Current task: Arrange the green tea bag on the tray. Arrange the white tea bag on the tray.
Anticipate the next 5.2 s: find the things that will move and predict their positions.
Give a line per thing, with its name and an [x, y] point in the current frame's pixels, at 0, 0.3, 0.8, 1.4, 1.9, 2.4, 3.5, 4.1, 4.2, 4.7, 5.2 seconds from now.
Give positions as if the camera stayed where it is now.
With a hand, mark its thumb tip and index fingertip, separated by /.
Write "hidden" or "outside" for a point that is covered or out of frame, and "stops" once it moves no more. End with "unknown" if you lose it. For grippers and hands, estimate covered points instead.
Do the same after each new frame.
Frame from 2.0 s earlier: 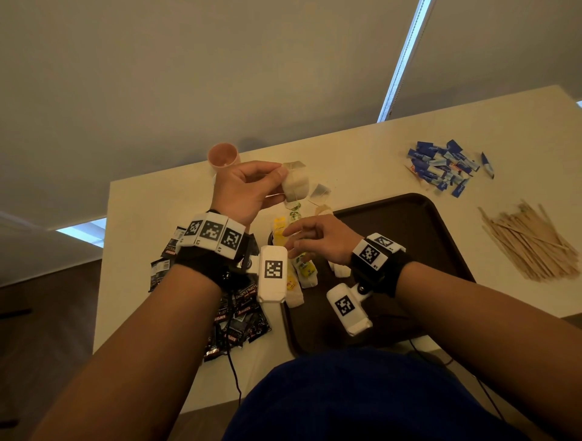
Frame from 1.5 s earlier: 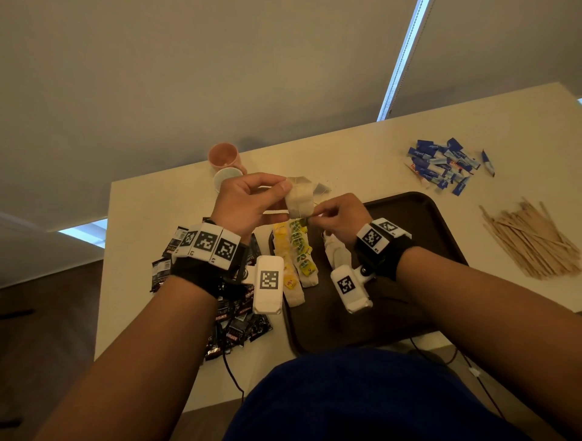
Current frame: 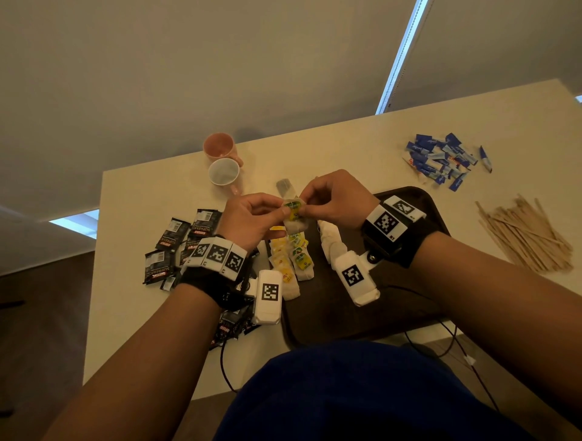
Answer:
green-tagged tea bag: [294, 216] [293, 217] [324, 248] [310, 284] [304, 275] stops
yellow-tagged tea bag: [317, 184] [317, 184] [317, 184] [317, 184] [317, 184] [317, 184] [316, 169] [300, 212] [297, 230] [295, 295] [292, 294]
left hand: [287, 210]/[286, 206] [286, 207]/[285, 203] [269, 205]/[276, 204] [275, 221]/[282, 220] [274, 223]/[280, 224] [273, 221]/[279, 221] [286, 194]/[291, 194] [297, 215]/[296, 211] [293, 232]/[291, 228] [296, 295]/[295, 288] [287, 288]/[290, 282]
right hand: [298, 210]/[299, 206] [297, 211]/[298, 208] [329, 247]/[329, 243] [314, 279]/[313, 275] [308, 272]/[314, 273] [321, 248]/[323, 250] [312, 173]/[318, 172] [302, 223]/[302, 219] [303, 230]/[304, 227] [308, 238]/[309, 241] [309, 231]/[310, 235]

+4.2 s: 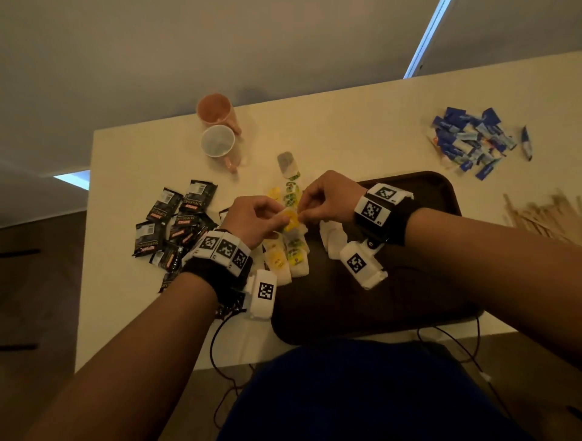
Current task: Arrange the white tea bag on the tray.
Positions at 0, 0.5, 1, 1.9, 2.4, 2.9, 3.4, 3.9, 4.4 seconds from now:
yellow-tagged tea bag: [291, 219] [285, 284] stops
green-tagged tea bag: [288, 165] [288, 165] [288, 165] [285, 163] [283, 155] [284, 170] [283, 200] [292, 223] [305, 295]
left hand: [287, 219]/[285, 214] [287, 284]/[287, 277] [279, 275]/[282, 270] [281, 199]/[281, 200] [282, 195]/[281, 197] [280, 190]/[282, 175] [288, 208]/[285, 200] [292, 211]/[293, 206] [273, 238]/[275, 238]
right hand: [299, 217]/[301, 214] [304, 227]/[305, 229] [306, 219]/[307, 222] [291, 171]/[285, 165] [294, 161]/[292, 160] [291, 165]/[288, 169] [296, 189]/[296, 191] [300, 207]/[301, 200] [311, 278]/[311, 273]

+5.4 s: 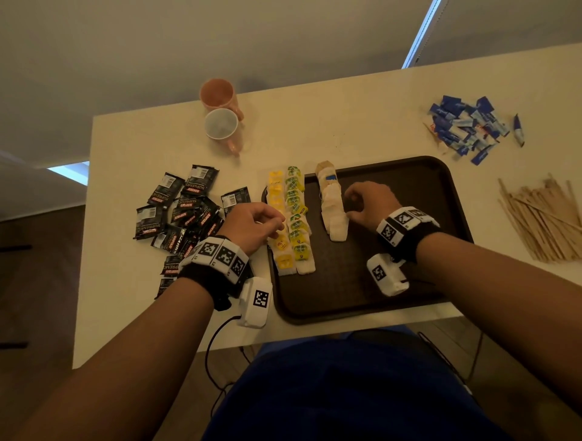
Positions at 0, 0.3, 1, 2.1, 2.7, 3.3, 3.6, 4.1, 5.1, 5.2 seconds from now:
bunch of white tea bags: [336, 224] [336, 224] [337, 226] [286, 286] stops
bunch of white tea bags with a blue tag: [330, 188] [330, 188] [330, 188] [330, 188] [330, 188] [330, 192] [333, 203] [312, 281] [309, 284] [308, 285]
left hand: [280, 218]/[285, 218] [283, 216]/[287, 215] [282, 216]/[286, 216] [273, 230]/[277, 230] [273, 223]/[277, 224] [271, 222]/[274, 222] [273, 222]/[277, 221] [275, 241]/[276, 239] [279, 273]/[279, 270] [280, 273]/[280, 270]
right hand: [347, 215]/[345, 196] [337, 227]/[327, 183] [337, 220]/[333, 212] [289, 279]/[288, 271] [336, 195]/[334, 183] [329, 193]/[337, 184] [328, 202]/[337, 193] [313, 283]/[325, 272] [312, 279]/[319, 279] [311, 279]/[317, 281]

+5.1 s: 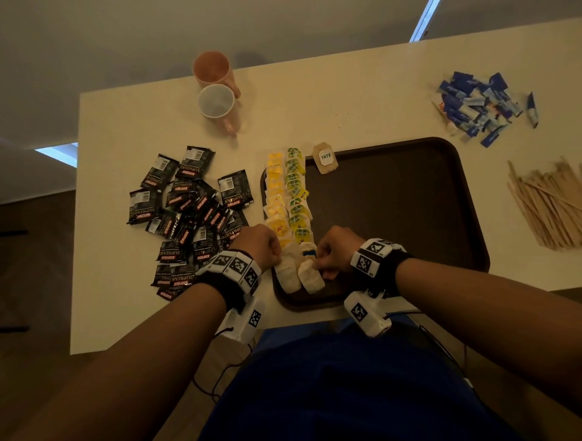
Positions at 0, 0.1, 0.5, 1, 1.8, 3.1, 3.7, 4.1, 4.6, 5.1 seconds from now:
brown tea bag with a white tag: [325, 158] [325, 158] [325, 158] [321, 161] [285, 237] [295, 284] stops
left hand: [279, 260]/[280, 256] [281, 260]/[280, 256] [270, 243]/[276, 241] [274, 226]/[276, 227] [286, 243]/[283, 241] [288, 294]/[286, 286] [277, 274]/[273, 273] [283, 258]/[280, 256] [282, 255]/[278, 254] [257, 238]/[258, 239]
right hand: [314, 266]/[320, 265] [313, 265]/[319, 267] [338, 183]/[334, 179] [322, 155]/[324, 154] [289, 242]/[290, 238] [322, 286]/[333, 283] [312, 262]/[323, 265] [315, 252]/[317, 253] [315, 247]/[317, 246] [319, 232]/[319, 235]

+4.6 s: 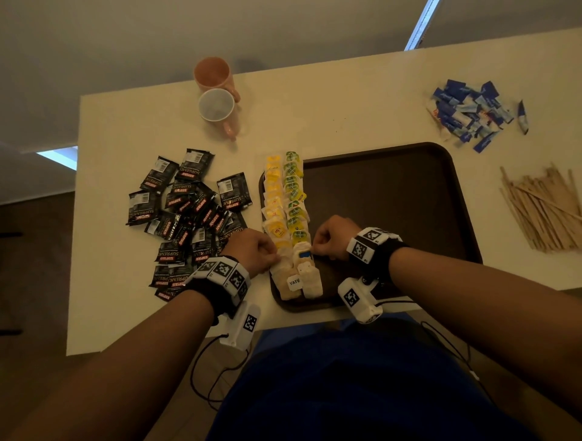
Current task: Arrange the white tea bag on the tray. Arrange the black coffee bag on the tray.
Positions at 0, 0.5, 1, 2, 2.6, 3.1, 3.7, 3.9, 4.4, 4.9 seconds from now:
stack of black coffee bags: [186, 198] [186, 198] [186, 198] [188, 186] [195, 182] [191, 187] [208, 186] [222, 180] [282, 168] [312, 160]
left hand: [280, 257]/[276, 256] [255, 239]/[255, 241] [201, 222]/[199, 218] [211, 214]/[204, 184] [197, 193]/[199, 184] [190, 196]/[191, 182] [229, 227]/[230, 200] [235, 227]/[244, 201] [276, 215]/[294, 193] [322, 131]/[328, 143]
right hand: [311, 249]/[314, 248] [316, 234]/[315, 237] [268, 221]/[271, 225] [251, 214]/[256, 219] [250, 202]/[254, 208] [219, 181]/[231, 212] [210, 164]/[208, 190] [222, 159]/[214, 176] [278, 166]/[278, 173] [305, 159]/[303, 146]

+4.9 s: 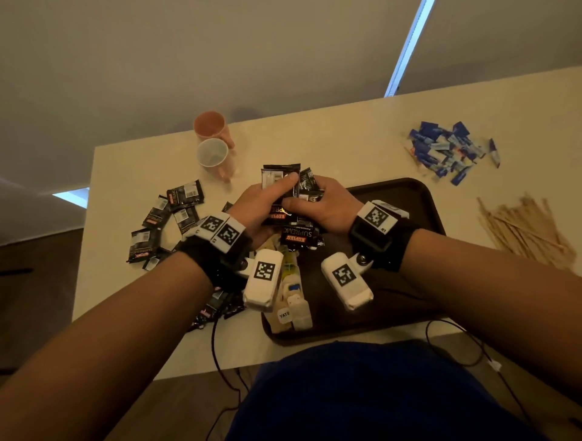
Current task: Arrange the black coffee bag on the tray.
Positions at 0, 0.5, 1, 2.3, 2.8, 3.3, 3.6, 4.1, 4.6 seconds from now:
stack of black coffee bags: [291, 202] [304, 194] [302, 204] [308, 188] [302, 190] [298, 189] [298, 193] [294, 191] [284, 197]
left hand: [297, 178]/[305, 186] [312, 179]/[317, 185] [316, 199]/[313, 196] [321, 180]/[316, 167] [322, 182]/[322, 172] [322, 193]/[321, 180] [315, 185]/[316, 180] [314, 178]/[313, 172] [308, 183]/[305, 180]
right hand: [284, 202]/[283, 190] [296, 195]/[292, 183] [308, 234]/[311, 151] [310, 217]/[300, 150] [307, 224]/[294, 144] [300, 219]/[284, 147] [296, 229]/[281, 151] [292, 225]/[279, 143] [307, 226]/[292, 152]

